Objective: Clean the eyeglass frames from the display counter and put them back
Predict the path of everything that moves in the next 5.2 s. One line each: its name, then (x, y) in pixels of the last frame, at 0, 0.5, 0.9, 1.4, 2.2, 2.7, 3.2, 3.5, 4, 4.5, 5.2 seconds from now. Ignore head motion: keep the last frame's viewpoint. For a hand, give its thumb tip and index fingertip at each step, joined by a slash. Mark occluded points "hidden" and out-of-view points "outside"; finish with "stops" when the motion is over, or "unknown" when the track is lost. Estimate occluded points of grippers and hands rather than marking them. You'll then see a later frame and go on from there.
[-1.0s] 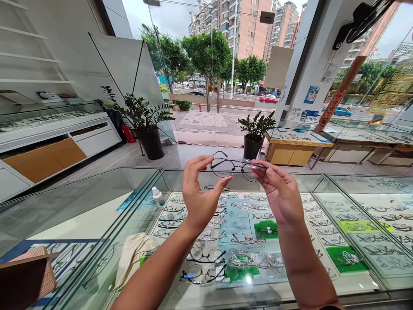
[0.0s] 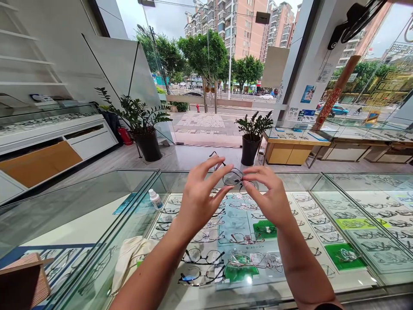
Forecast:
black thin-rimmed eyeglasses: (230, 176) (233, 182) (231, 181) (243, 193) (249, 204) (246, 216) (245, 220) stops
rose-gold thin metal eyeglasses: hidden hidden hidden hidden hidden hidden hidden hidden hidden (239, 198) (228, 183)
left hand: (230, 184)/(233, 166) (233, 190)/(232, 167) (233, 193)/(230, 164) (253, 217)/(251, 215) (251, 214)/(246, 214) (246, 217)/(245, 216) (248, 220)/(247, 219) (246, 207)/(245, 203) (248, 208)/(245, 206) (241, 198)/(237, 198) (227, 188)/(224, 189)
right hand: (245, 181)/(240, 181) (241, 184)/(238, 187) (240, 187)/(237, 187) (256, 207)/(250, 206) (273, 213)/(278, 227) (277, 206)/(283, 221) (281, 202)/(278, 216) (279, 203)/(280, 217) (280, 202)/(283, 216) (269, 209)/(275, 210) (236, 193)/(239, 192)

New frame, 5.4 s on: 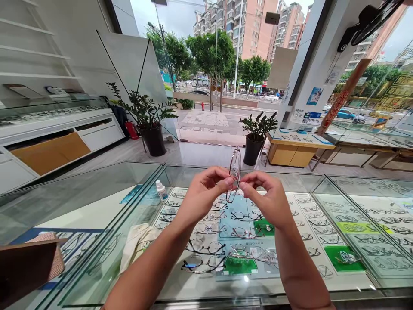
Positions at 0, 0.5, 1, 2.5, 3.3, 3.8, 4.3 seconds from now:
rose-gold thin metal eyeglasses: (234, 176) (232, 172) (232, 174) (232, 171) (235, 177) (239, 177) (253, 174)
small white spray bottle: (161, 190) (161, 190) (161, 190) (161, 190) (161, 190) (179, 183) (205, 173)
left hand: (234, 181)/(230, 183) (232, 177)/(230, 180) (231, 178)/(228, 181) (232, 173)/(229, 177) (220, 180)/(227, 180) unknown
right hand: (240, 185)/(240, 188) (251, 177)/(250, 179) (254, 175)/(250, 168) (236, 185)/(234, 173) (235, 185)/(232, 185) (238, 186)/(236, 191) (250, 181)/(248, 185)

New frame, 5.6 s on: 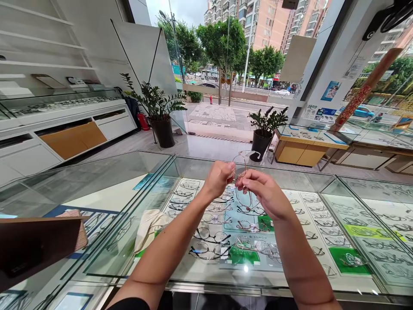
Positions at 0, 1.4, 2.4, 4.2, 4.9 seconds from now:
rose-gold thin metal eyeglasses: (245, 178) (260, 164) (256, 166) (283, 217) (260, 186)
small white spray bottle: (230, 173) (195, 144) (187, 167) stops
cream cleaning cloth: (150, 228) (150, 228) (150, 228) (154, 211) (247, 179)
left hand: (236, 162)/(227, 182) (202, 149)/(200, 146) (192, 169)/(187, 165) (156, 200)/(151, 201) (246, 169)/(234, 167)
right hand: (243, 180)/(242, 186) (258, 167)/(255, 172) (257, 167)/(255, 173) (284, 224)/(279, 229) (255, 187)/(253, 192)

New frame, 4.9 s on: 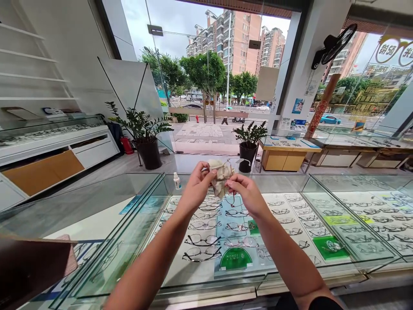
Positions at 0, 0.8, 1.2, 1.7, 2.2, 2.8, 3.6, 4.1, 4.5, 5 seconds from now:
rose-gold thin metal eyeglasses: (231, 182) (224, 181) (225, 180) (223, 178) (226, 177) (226, 176) (222, 179) (222, 179) (223, 178) (234, 165)
cream cleaning cloth: (220, 177) (220, 166) (223, 162) (225, 166) (224, 164) (225, 163) (224, 167) (224, 166) (225, 166) (219, 165)
left hand: (219, 170)/(213, 171) (221, 168)/(223, 172) (223, 169)/(226, 171) (221, 168)/(220, 177) (226, 174)/(225, 170) (220, 167)/(223, 166) (215, 165)/(218, 175) (217, 168)/(218, 176) (220, 168)/(220, 175) (216, 163)/(222, 168)
right hand: (227, 182)/(227, 187) (222, 181)/(224, 187) (223, 179)/(222, 183) (218, 185)/(216, 184) (224, 179)/(222, 178) (224, 179)/(225, 181) (218, 184)/(216, 180) (219, 183)/(217, 179) (218, 183)/(217, 178) (236, 169)/(233, 172)

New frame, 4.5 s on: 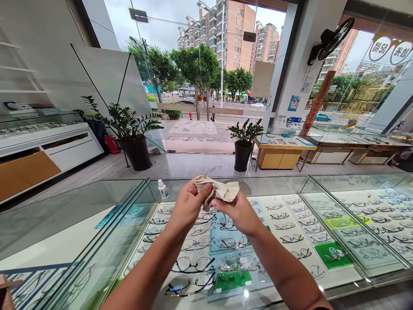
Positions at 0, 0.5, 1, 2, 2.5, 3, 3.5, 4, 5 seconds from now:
rose-gold thin metal eyeglasses: (217, 195) (231, 177) (227, 177) (229, 177) (228, 178) (227, 179) (229, 180) (229, 180) (234, 230)
cream cleaning cloth: (218, 189) (212, 184) (224, 202) (228, 214) (225, 214) (224, 212) (220, 214) (219, 214) hidden
left hand: (212, 183)/(213, 189) (207, 175)/(215, 179) (229, 190)/(233, 195) (230, 192)/(233, 191) (228, 193)/(231, 191) (223, 188)/(228, 188) (221, 186)/(229, 189) (224, 187)/(230, 197) unknown
right hand: (210, 204)/(209, 195) (234, 183)/(230, 186) (228, 184)/(227, 187) (230, 184)/(229, 189) (227, 189)/(225, 191) (226, 190)/(227, 192) (226, 189)/(226, 191) (226, 190)/(226, 190) (238, 222)/(235, 229)

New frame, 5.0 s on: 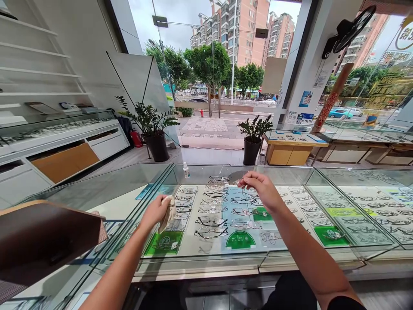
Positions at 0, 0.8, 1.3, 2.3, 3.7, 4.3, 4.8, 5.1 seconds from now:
rose-gold thin metal eyeglasses: (241, 183) (228, 189) (227, 179) (232, 145) stops
right hand: (244, 177)/(242, 183) (237, 186)/(237, 193) (236, 185)/(240, 172) (242, 153)/(248, 141) (239, 153)/(245, 145) stops

